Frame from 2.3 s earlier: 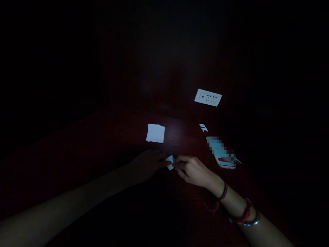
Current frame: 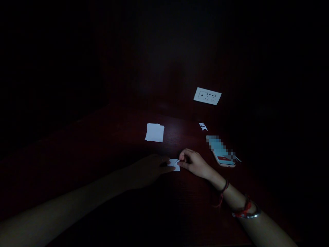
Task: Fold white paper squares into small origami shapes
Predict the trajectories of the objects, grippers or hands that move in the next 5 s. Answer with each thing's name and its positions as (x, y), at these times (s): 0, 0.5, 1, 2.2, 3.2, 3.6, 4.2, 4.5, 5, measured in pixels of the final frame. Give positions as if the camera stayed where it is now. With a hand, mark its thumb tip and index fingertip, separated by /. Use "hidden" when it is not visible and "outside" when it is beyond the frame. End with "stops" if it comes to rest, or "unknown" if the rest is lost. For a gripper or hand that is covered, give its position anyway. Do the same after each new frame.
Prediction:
right hand: (179, 164)/(180, 161) (180, 165)/(179, 165) (181, 167)/(177, 170) (181, 169)/(174, 166) (182, 171)/(177, 168) (184, 168)/(184, 171) (185, 170)/(180, 171) (184, 170)/(179, 170) (185, 170)/(182, 171)

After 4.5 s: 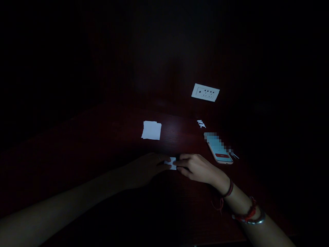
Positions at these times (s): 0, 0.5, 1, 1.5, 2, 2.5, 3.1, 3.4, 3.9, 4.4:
left hand: (161, 172)/(174, 167) (158, 170)/(172, 165) (160, 170)/(172, 165) (158, 170)/(173, 164) (153, 169)/(172, 166) (154, 169)/(174, 169) (157, 173)/(177, 169) (161, 173)/(177, 167) (162, 172)/(175, 166) (157, 169)/(171, 167)
right hand: (181, 169)/(176, 169) (182, 169)/(179, 170) (180, 168)/(176, 169) (178, 171)/(175, 167) (182, 165)/(175, 161) (179, 165)/(176, 167) (178, 161)/(177, 163) (178, 161)/(176, 162) (178, 160)/(177, 160) (180, 167)/(172, 167)

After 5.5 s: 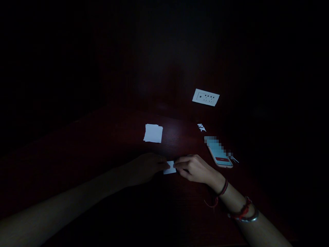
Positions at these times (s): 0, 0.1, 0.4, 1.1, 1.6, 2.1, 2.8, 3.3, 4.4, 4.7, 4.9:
left hand: (158, 169)/(171, 168) (157, 169)/(170, 168) (159, 170)/(171, 168) (155, 168)/(171, 167) (161, 170)/(172, 166) (165, 172)/(175, 167) (163, 173)/(176, 169) stops
right hand: (181, 169)/(176, 170) (181, 169)/(177, 170) (181, 170)/(173, 170) (183, 169)/(174, 166) (180, 168)/(178, 169) (177, 163)/(174, 158) (176, 165)/(175, 160) (178, 163)/(177, 165) (179, 166)/(173, 167) stops

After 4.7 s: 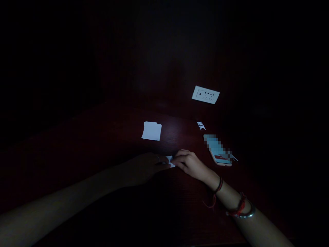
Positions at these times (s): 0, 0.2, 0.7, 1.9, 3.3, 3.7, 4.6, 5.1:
small folded white paper: (170, 162) (169, 162) (169, 162) (170, 163) (170, 159) (171, 155) stops
left hand: (158, 171)/(174, 167) (159, 171)/(174, 167) (158, 171)/(173, 167) (156, 164)/(173, 158) (166, 157)/(168, 158) (170, 149)/(170, 153) (171, 153)/(172, 154) (172, 155)/(173, 155)
right hand: (175, 164)/(170, 165) (176, 164)/(170, 165) (177, 164)/(172, 165) (174, 166)/(172, 158) (176, 158)/(177, 153) (176, 154)/(175, 150) (180, 151)/(177, 152) (179, 154)/(176, 155)

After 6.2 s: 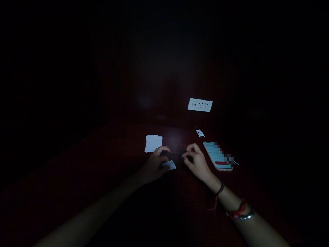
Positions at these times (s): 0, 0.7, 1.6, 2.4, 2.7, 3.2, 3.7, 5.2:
left hand: (169, 165)/(169, 167) (169, 167)/(169, 159) (163, 171)/(173, 171) (161, 170)/(172, 170) (160, 168)/(172, 168) (159, 169)/(172, 171) (162, 169)/(173, 169) (163, 169)/(174, 166)
right hand: (185, 158)/(182, 159) (178, 171)/(173, 169) (179, 174)/(175, 175) (177, 171)/(171, 169) (177, 171)/(172, 168) (177, 171)/(173, 168) (177, 170)/(172, 167) (181, 168)/(175, 161)

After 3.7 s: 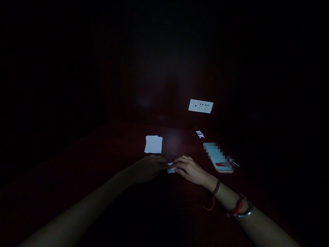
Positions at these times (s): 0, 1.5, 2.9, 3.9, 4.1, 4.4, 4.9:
right hand: (176, 171)/(172, 168) (180, 169)/(175, 162) (179, 169)/(178, 166) (181, 169)/(177, 170) (180, 170)/(175, 170) (181, 169)/(176, 171) (181, 173)/(177, 174)

